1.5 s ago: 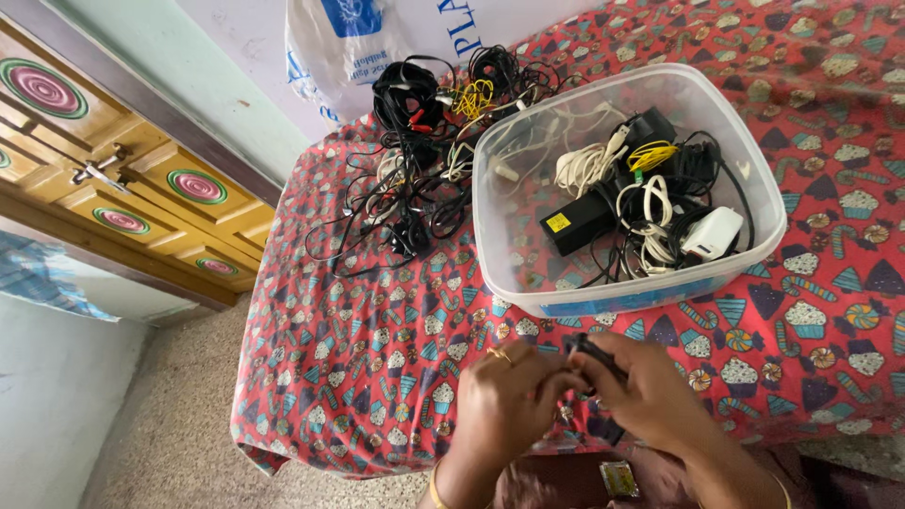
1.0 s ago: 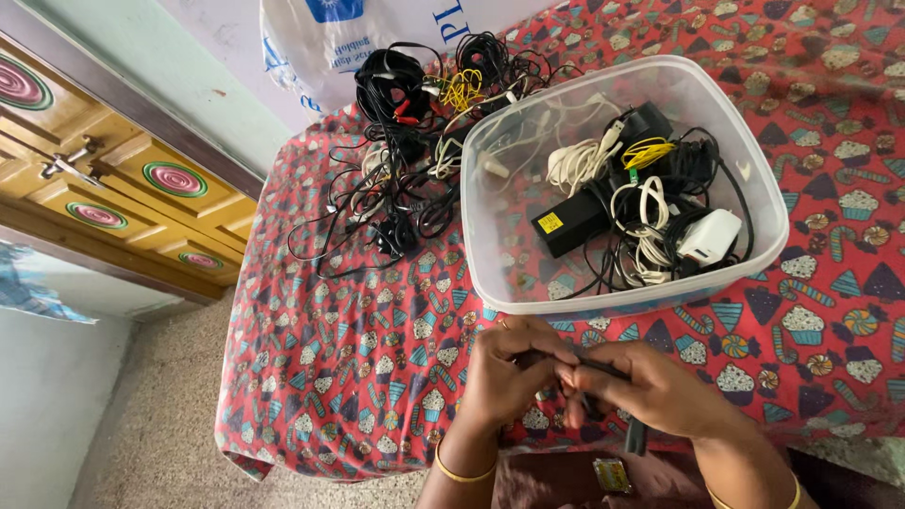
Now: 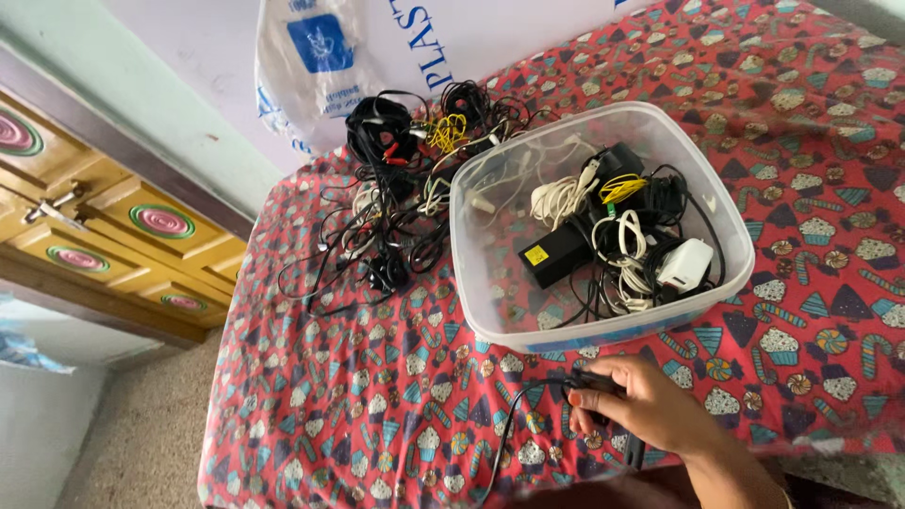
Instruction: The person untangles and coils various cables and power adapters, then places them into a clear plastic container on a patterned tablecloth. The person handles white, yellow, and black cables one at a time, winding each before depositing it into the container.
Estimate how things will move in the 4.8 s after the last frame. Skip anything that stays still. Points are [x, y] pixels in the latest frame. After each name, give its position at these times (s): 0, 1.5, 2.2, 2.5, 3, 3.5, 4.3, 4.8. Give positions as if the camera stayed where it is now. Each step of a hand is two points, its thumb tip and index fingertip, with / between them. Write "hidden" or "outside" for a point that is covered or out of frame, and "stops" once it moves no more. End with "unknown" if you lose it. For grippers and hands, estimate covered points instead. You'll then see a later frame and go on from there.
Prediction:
thick black power cable: [583, 390] [579, 428] [581, 378] [572, 389] [569, 424] [603, 341] [564, 407] [569, 391]
left hand: [551, 391]/[561, 375] [566, 379]/[559, 363] [570, 440]/[559, 417] [548, 428]/[547, 394] [544, 412]/[541, 392] [574, 452]/[562, 423] [554, 385]/[560, 386] [529, 452]/[529, 437]
right hand: [573, 399]/[581, 410] [591, 402]/[584, 447] [570, 369]/[562, 376] [558, 377]/[565, 392] [561, 434]/[556, 439] [605, 337]/[591, 350] [571, 408]/[565, 432] [556, 386]/[549, 391]

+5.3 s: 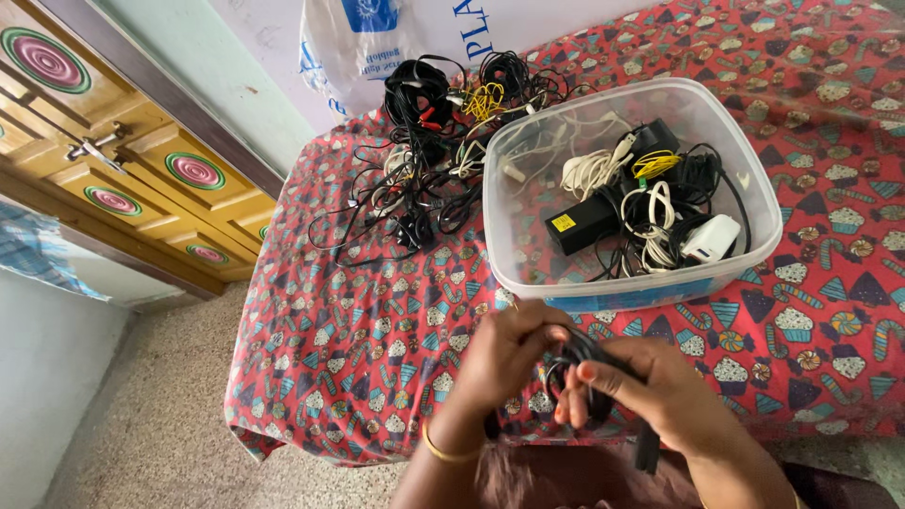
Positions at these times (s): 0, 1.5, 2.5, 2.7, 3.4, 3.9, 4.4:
thick black power cable: [581, 373] [585, 360] [575, 401] [581, 395] [583, 389] [568, 373] [509, 361]
left hand: [566, 332]/[571, 327] [595, 375]/[590, 364] [542, 352]/[568, 342] [557, 338]/[571, 339] [549, 415]/[561, 333] [542, 356]/[563, 339] [476, 350]/[501, 325]
right hand: [586, 366]/[575, 387] [584, 330]/[596, 356] [575, 397]/[568, 408] [578, 393]/[576, 406] [585, 389]/[590, 413] [586, 336]/[567, 361] [571, 354]/[556, 352]

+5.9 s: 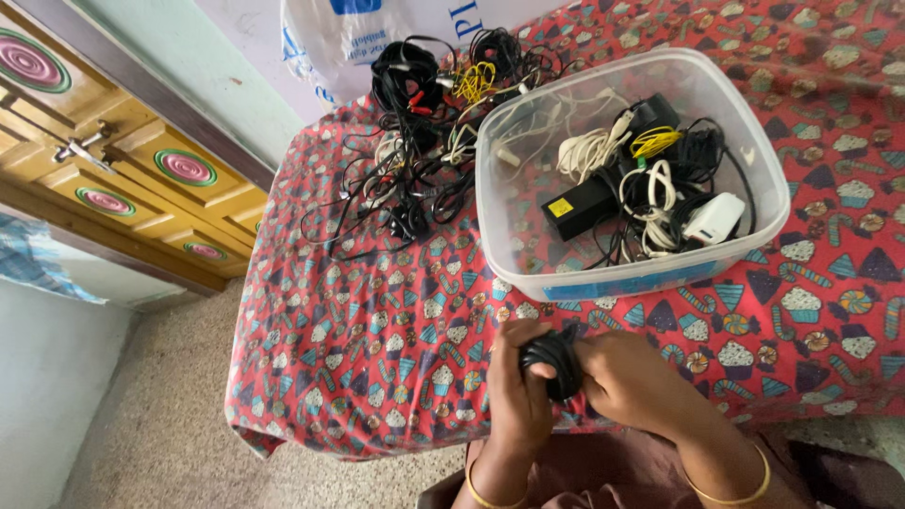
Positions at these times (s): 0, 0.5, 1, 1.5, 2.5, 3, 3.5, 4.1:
thick black power cable: [550, 365] [573, 339] [575, 351] [552, 350] [538, 333] [568, 337] [604, 315] [691, 160]
left hand: [553, 356]/[542, 328] [561, 339]/[555, 306] [574, 358]/[566, 315] [519, 333]/[530, 312] [523, 325]/[516, 304] [585, 366]/[553, 303] [590, 339]/[586, 274] [670, 178]/[649, 152]
right hand: [581, 370]/[583, 364] [592, 366]/[595, 281] [602, 332]/[591, 298] [601, 327]/[579, 322] [597, 347]/[565, 310] [586, 339]/[576, 325] [618, 343]/[616, 291] [734, 269]/[719, 251]

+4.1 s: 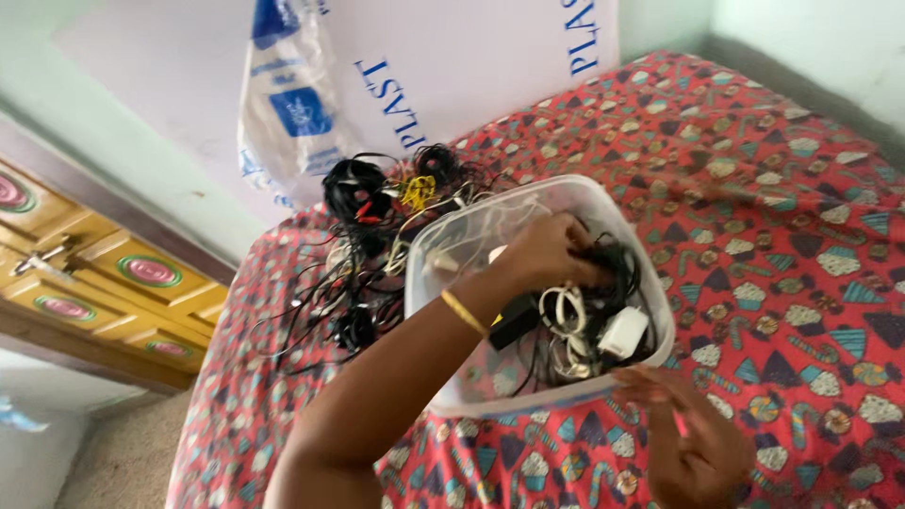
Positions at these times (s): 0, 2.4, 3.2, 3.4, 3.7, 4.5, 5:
thick black power cable: [611, 269] [612, 288] stops
small black charger with thin cord: [352, 329] [352, 329] [444, 457] [468, 471] outside [429, 448] [439, 441]
left hand: [599, 282]/[579, 253] [308, 348]/[279, 336] [386, 414]/[411, 403] [305, 417]/[330, 412] [290, 415]/[305, 413] [290, 434]/[249, 405] [433, 464]/[421, 438]

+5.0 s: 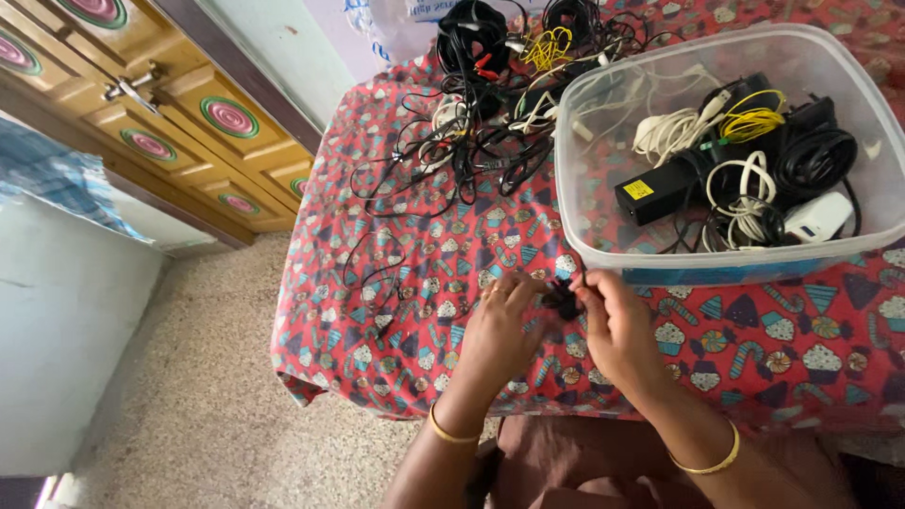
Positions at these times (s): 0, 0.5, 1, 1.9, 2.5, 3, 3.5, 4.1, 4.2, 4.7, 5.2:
small black charger with thin cord: [561, 298] [579, 332] [584, 356] [651, 361] [619, 378] [587, 336] [634, 360] [620, 332] [617, 333] [627, 329] [621, 343]
left hand: [553, 318]/[543, 292] [602, 365]/[578, 293] [615, 391]/[589, 330] [630, 364]/[615, 333] [590, 347]/[589, 347] [555, 291]/[553, 292] [620, 365]/[612, 307] [594, 330]/[582, 325] [588, 330]/[579, 324] [615, 319]/[628, 325] [603, 326]/[604, 325]
right hand: [584, 291]/[579, 284] [608, 304]/[597, 301] [619, 379]/[675, 314] [693, 338]/[655, 325] [632, 356]/[650, 297] [572, 389]/[605, 307] [596, 374]/[617, 294] [619, 355]/[631, 297] [619, 359]/[622, 308] [652, 340]/[632, 311] [620, 370]/[625, 326]

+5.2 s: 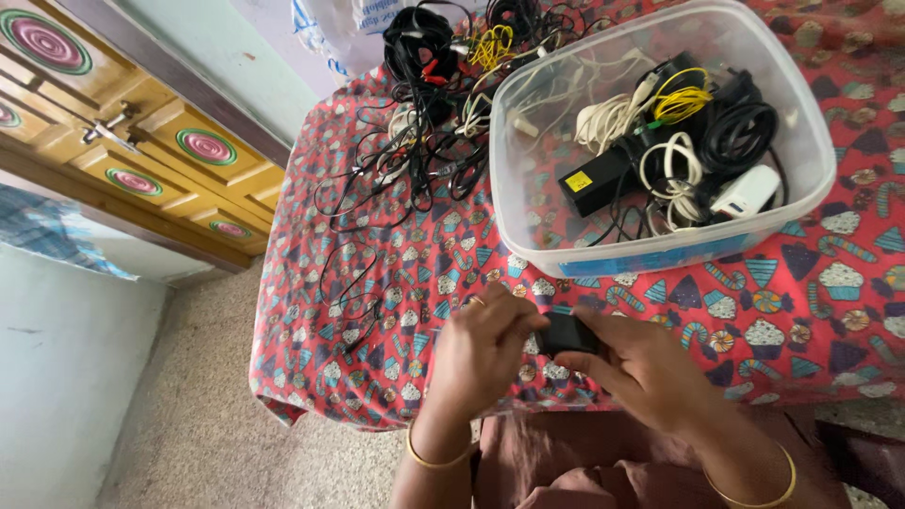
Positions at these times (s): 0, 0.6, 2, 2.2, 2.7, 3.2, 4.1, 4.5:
small black charger with thin cord: [567, 335] [583, 339] [573, 371] [584, 356] [595, 315] [597, 339] [603, 314] [580, 347]
left hand: [536, 321]/[537, 320] [573, 337]/[575, 329] [581, 335]/[569, 320] [574, 316]/[573, 310] [578, 388]/[570, 386] [576, 331]/[577, 326] [574, 377]/[561, 371] [566, 344]/[561, 346]
right hand: [566, 362]/[573, 317] [567, 366]/[575, 329] [573, 405]/[572, 339] [587, 390]/[579, 327] [582, 346]/[610, 287] [586, 374]/[604, 307] [591, 349]/[610, 293] [576, 379]/[584, 312]

